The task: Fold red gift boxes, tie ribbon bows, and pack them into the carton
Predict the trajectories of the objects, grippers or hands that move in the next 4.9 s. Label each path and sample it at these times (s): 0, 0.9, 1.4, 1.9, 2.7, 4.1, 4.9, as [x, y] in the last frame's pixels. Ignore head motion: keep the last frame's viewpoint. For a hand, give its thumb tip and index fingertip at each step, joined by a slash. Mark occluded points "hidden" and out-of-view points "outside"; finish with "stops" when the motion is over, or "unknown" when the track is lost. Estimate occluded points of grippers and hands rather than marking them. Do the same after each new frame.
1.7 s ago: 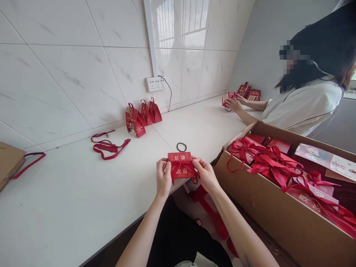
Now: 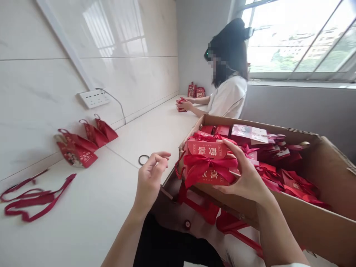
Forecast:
red rectangular gift box with ribbon bow: [209, 162] [276, 160] [280, 158] hidden hidden hidden hidden
red gift box with wedding couple picture: [76, 151] [76, 151] [76, 151] [76, 151] [76, 151] [81, 193] [102, 171]
left hand: [167, 158]/[167, 170] [166, 168]/[163, 170] unknown
right hand: [212, 182]/[222, 140] [280, 175]/[279, 155] [239, 191]/[233, 189] unknown

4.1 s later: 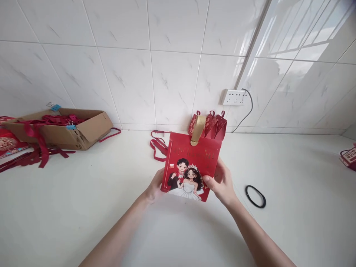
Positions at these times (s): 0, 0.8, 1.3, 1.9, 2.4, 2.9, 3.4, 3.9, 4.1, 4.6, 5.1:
red gift box with wedding couple picture: [190, 166] [212, 162] [220, 160] [188, 176] [167, 168] [173, 165] [182, 162] [179, 169] [177, 166] [182, 174] [189, 171]
left hand: [170, 169]/[184, 168] [171, 171]/[190, 184] [186, 183]/[189, 184] [177, 168]/[183, 167] [178, 167]/[182, 172] [177, 170]/[183, 171] [170, 161]/[182, 160] [167, 160]/[176, 160] [167, 161]/[168, 155] [175, 171]/[175, 166] [174, 173]/[168, 157]
right hand: [201, 173]/[200, 159] [210, 159]/[200, 162] [202, 165]/[195, 164] [200, 160]/[198, 166] [178, 208]/[179, 186] [181, 185]/[183, 180] [186, 175]/[187, 168] [194, 168]/[189, 164] [190, 167]/[187, 162] [183, 175]/[188, 158] [201, 165]/[195, 173]

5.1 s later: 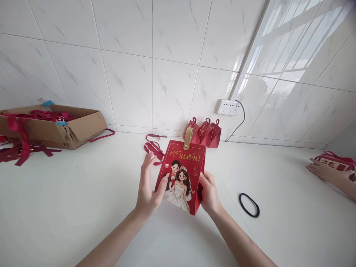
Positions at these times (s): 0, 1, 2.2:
left hand: [167, 175]/[162, 158] [168, 183]/[164, 165] [172, 178]/[163, 158]
right hand: [195, 168]/[189, 177] [206, 165]/[187, 164] [184, 172]/[171, 181]

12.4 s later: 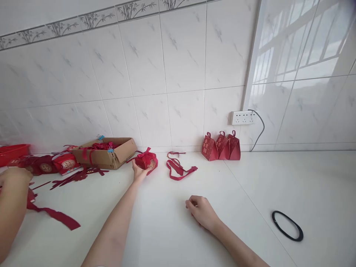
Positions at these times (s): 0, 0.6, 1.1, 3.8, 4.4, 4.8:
red gift box with bow and round gold emblem: hidden [205, 187] [204, 191] [187, 179] stops
red floral gift box with loop handle: [222, 147] [222, 147] [222, 147] hidden [229, 239] [243, 244]
red floral gift box with loop handle: [234, 148] [234, 148] [234, 148] hidden outside [263, 242]
right hand: [188, 204]/[189, 212] [218, 178]/[214, 175] [219, 165]/[219, 168] unknown

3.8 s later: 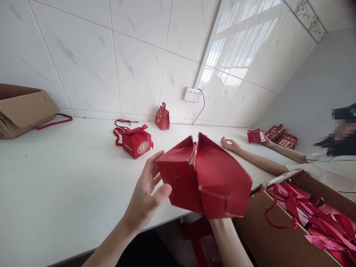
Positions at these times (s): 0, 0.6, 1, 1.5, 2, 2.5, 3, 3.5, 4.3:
red floral gift box with loop handle: hidden [169, 175] [177, 176] [189, 176] [185, 170] [187, 168] [173, 159] [173, 167] [188, 166]
red floral gift box with loop handle: hidden [226, 179] [187, 171] [241, 164] [228, 165] [224, 158] stops
left hand: [167, 180]/[164, 151] [143, 198]/[151, 179] [177, 217]/[160, 183] [240, 235]/[225, 194] [186, 171]/[166, 147] [197, 184]/[171, 158] [156, 148]/[177, 153] [162, 157]/[180, 163] [174, 163]/[175, 157]

